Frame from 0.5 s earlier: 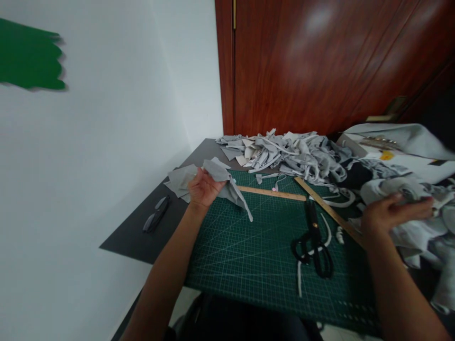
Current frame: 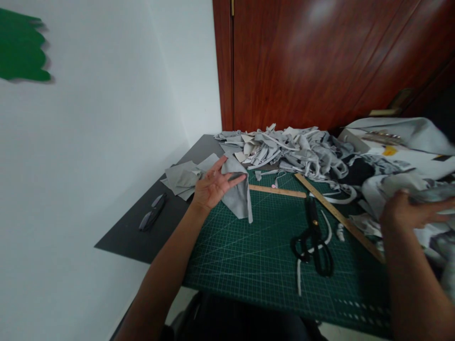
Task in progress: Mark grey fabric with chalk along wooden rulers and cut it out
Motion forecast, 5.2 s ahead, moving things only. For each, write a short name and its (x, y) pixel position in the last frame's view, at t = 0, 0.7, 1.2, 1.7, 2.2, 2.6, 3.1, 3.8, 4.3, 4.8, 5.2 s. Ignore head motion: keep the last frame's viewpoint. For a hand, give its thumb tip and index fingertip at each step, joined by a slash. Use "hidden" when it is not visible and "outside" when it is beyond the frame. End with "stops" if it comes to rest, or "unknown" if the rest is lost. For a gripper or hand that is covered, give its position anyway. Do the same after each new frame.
large grey fabric rectangle: (237, 189) (250, 197) (265, 192) (269, 206) (259, 218) (260, 210) (259, 213) (265, 228) (264, 234) (263, 233) (260, 234)
black scissors: (314, 237) (314, 237) (314, 237) (314, 237) (314, 237) (314, 237) (314, 237) (325, 243) (348, 227) (413, 247) (412, 251)
left hand: (220, 170)/(227, 159) (236, 182)/(245, 166) (237, 176)/(229, 171) (231, 173)/(226, 169) (227, 190)/(225, 183) (228, 180)/(225, 179) (222, 185)/(228, 199) (253, 221)/(248, 211) (249, 208)/(246, 206) (253, 210)/(252, 201) (243, 206)/(243, 194)
right hand: (404, 184)/outside (271, 213)/(277, 189) (305, 182)/(304, 188) (318, 182)/(315, 186) (296, 198)/(297, 187) (299, 191)/(298, 188) (301, 213)/(304, 223) (301, 199)/(313, 202) (332, 179)/(325, 181) (351, 199)/(349, 196) (320, 192)/(323, 186)

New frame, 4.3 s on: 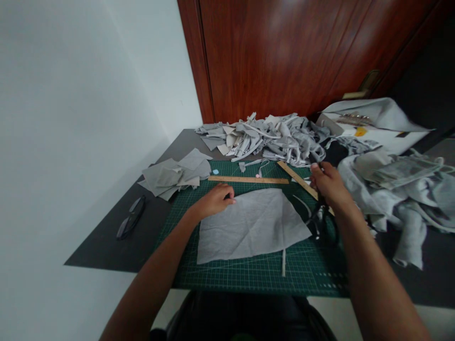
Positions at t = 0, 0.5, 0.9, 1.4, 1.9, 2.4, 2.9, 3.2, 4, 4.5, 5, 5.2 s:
large grey fabric rectangle: (250, 225) (249, 225) (246, 226) (248, 228) (249, 223) (249, 221) (252, 221) (248, 219) (246, 217) (244, 212) stops
black scissors: (322, 210) (379, 219) (373, 225) stops
thin grey fabric strip: (284, 256) (284, 256) (284, 256) (284, 256) (284, 256) (284, 256) (284, 256) (284, 256) (300, 228) (321, 205) (343, 180) (343, 180)
left hand: (235, 201)/(232, 201) (237, 204)/(237, 194) (228, 200)/(228, 189) (224, 206)/(221, 199) (223, 193)/(223, 188) (238, 199)/(240, 189) (247, 214)/(250, 196) (218, 191)/(219, 188) (212, 190)/(210, 191) (213, 184)/(214, 181) stops
right hand: (310, 165)/(305, 167) (329, 182)/(327, 179) (301, 178)/(303, 172) (266, 198)/(265, 190) (271, 194)/(274, 193) (270, 193)/(266, 185) (279, 194)/(278, 192) (279, 193)/(278, 186) (299, 191)/(297, 192) unknown

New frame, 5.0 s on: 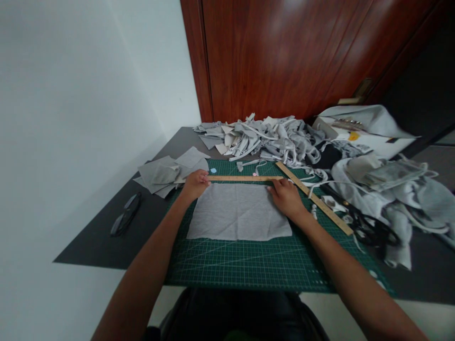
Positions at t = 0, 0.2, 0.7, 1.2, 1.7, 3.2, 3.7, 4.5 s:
left hand: (209, 184)/(209, 177) (208, 186)/(210, 179) (208, 186)/(212, 179) (216, 185)/(219, 176) (251, 227)/(250, 197) (284, 272)/(287, 247) (287, 322)/(303, 272) (239, 235)/(236, 244)
right hand: (271, 188)/(269, 185) (272, 189)/(270, 190) (269, 185)/(269, 187) (273, 188)/(271, 179) (249, 212)/(253, 189) (250, 214)/(250, 201) (248, 211)/(249, 198) (252, 215)/(251, 194)

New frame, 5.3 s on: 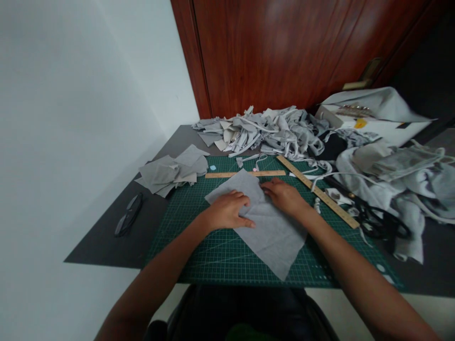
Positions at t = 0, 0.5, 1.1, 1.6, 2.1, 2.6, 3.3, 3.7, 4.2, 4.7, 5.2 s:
large grey fabric rectangle: (261, 222) (262, 222) (249, 203) (258, 210) (257, 208) (263, 209) (247, 198) (246, 200) (246, 200) (246, 198) (243, 197)
left hand: (256, 227)/(247, 211) (249, 228)/(237, 218) (235, 191)/(227, 191) (233, 190)/(231, 179) (222, 204)/(233, 195) (237, 203)/(239, 204) (236, 188)/(233, 193) (231, 194)/(224, 182) (229, 190)/(226, 183) (229, 188)/(227, 183) (232, 183)/(228, 182)
right hand: (267, 192)/(261, 188) (273, 195)/(268, 192) (277, 179)/(282, 180) (274, 180)/(274, 176) (277, 186)/(271, 181) (275, 196)/(276, 199) (265, 191)/(279, 196) (267, 192)/(271, 188) (268, 187)/(268, 189) (266, 187)/(266, 186) (264, 185)/(266, 188)

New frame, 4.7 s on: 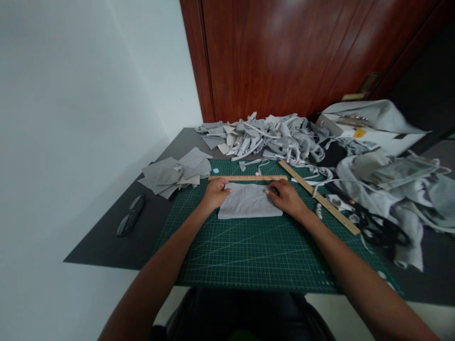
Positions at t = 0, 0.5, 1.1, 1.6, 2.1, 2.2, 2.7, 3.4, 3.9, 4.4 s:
large grey fabric rectangle: (250, 201) (248, 199) (243, 183) (249, 183) (251, 183) (251, 183) (254, 187) (255, 191) (247, 206) (246, 208)
left hand: (232, 191)/(230, 186) (237, 185)/(232, 184) (223, 170)/(217, 168) (225, 171)/(219, 171) (222, 172)/(220, 173) (222, 171)/(219, 174) (224, 172)/(218, 175) (227, 173)/(223, 173) (223, 189)/(223, 184) (219, 182)/(220, 182)
right hand: (268, 191)/(268, 190) (266, 189)/(269, 191) (275, 179)/(276, 180) (281, 176)/(292, 171) (285, 176)/(287, 176) (285, 177)/(287, 177) (289, 176)/(292, 177) (288, 172)/(292, 171) (271, 186)/(274, 185) (272, 189)/(270, 188)

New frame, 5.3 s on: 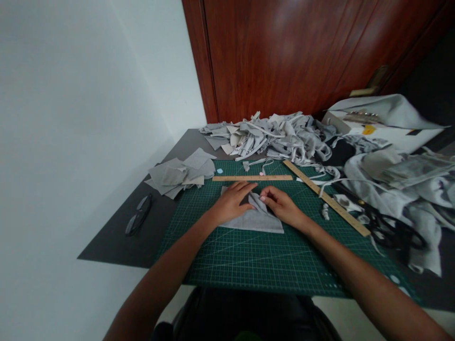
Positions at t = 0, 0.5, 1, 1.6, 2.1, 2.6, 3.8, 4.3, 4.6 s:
large grey fabric rectangle: (252, 215) (253, 220) (253, 196) (251, 213) (255, 215) stops
long wooden ruler: (326, 197) (326, 197) (326, 197) (326, 197) (326, 197) (325, 195) (262, 228) (268, 237) (265, 238)
left hand: (252, 205)/(256, 190) (251, 194)/(252, 196) (211, 172)/(209, 175) (218, 186)/(215, 184) (247, 210)/(245, 191) (252, 220)/(241, 189) (251, 199)/(256, 205) (266, 239)/(264, 225) (288, 277)/(280, 235)
right hand: (259, 197)/(261, 199) (263, 198)/(260, 190) (308, 176)/(307, 178) (281, 186)/(281, 180) (251, 244)/(242, 211) (306, 183)/(309, 181) (250, 224)/(252, 230) (272, 220)/(269, 220) (270, 222)/(270, 216)

